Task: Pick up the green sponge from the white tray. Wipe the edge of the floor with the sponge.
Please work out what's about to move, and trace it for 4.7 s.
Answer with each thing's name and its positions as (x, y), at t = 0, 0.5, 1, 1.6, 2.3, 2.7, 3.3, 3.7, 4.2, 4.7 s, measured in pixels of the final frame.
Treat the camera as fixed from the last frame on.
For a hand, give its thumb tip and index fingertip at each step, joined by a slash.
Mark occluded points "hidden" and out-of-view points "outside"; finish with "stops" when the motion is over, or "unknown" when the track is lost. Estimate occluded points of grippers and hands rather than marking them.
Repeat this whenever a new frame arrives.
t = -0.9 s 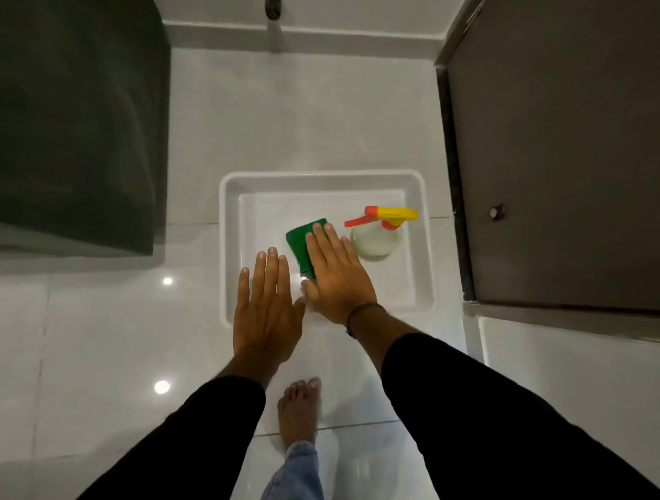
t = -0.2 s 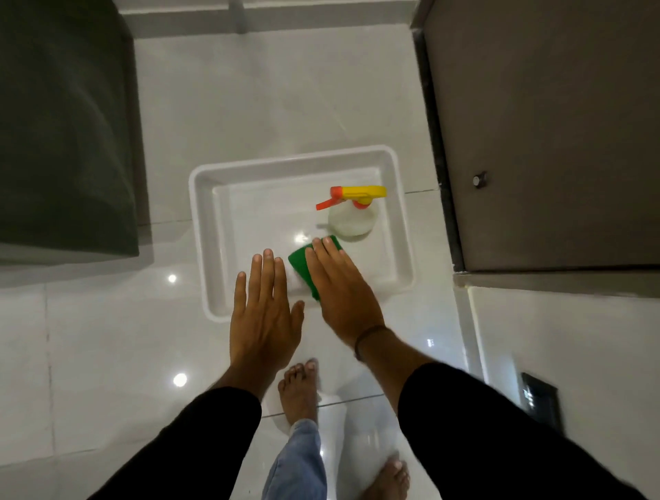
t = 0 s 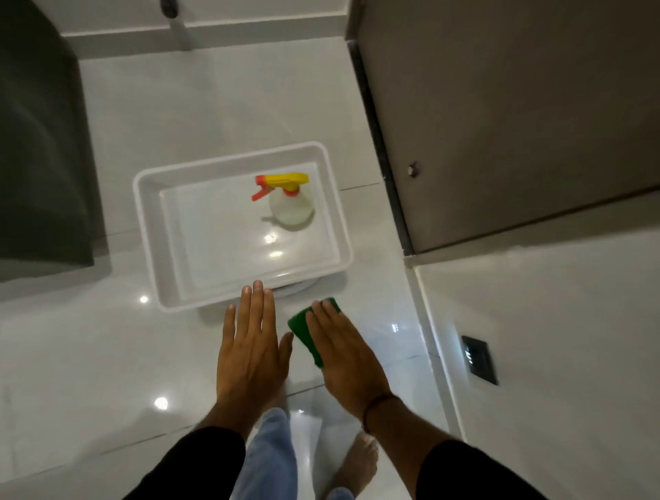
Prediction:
green sponge: (316, 327) (393, 363) (395, 310) (403, 315) (421, 384) (438, 440) (412, 343) (411, 343) (397, 291) (398, 295)
left hand: (293, 334)/(268, 300) (368, 370)/(355, 343) (366, 334)/(357, 310) stops
right hand: (327, 364)/(319, 321) (393, 382)/(391, 352) (401, 325)/(395, 303) (407, 330)/(406, 308) (413, 395)/(426, 375) (430, 451)/(441, 427) (408, 353)/(414, 333) (409, 353)/(415, 333) (398, 307)/(402, 285) (399, 307)/(400, 285)

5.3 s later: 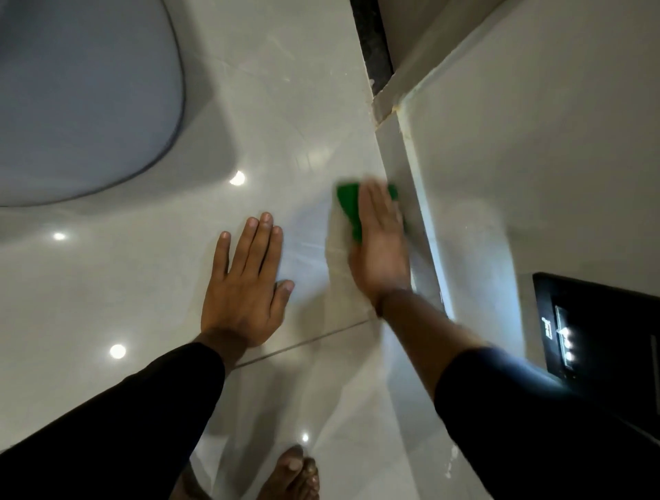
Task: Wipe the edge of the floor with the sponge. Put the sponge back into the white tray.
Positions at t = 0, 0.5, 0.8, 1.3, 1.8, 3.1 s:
green sponge: (365, 207) (396, 316) (369, 226) (416, 393) (403, 390) outside
left hand: (282, 276)/(268, 226) (281, 274)/(268, 223) (281, 274)/(267, 223) (281, 275)/(267, 225) (264, 343)/(237, 265) unknown
right hand: (370, 234)/(370, 183) (394, 341)/(400, 289) (380, 258)/(377, 208) (413, 412)/(417, 372) (417, 427)/(407, 370) unknown

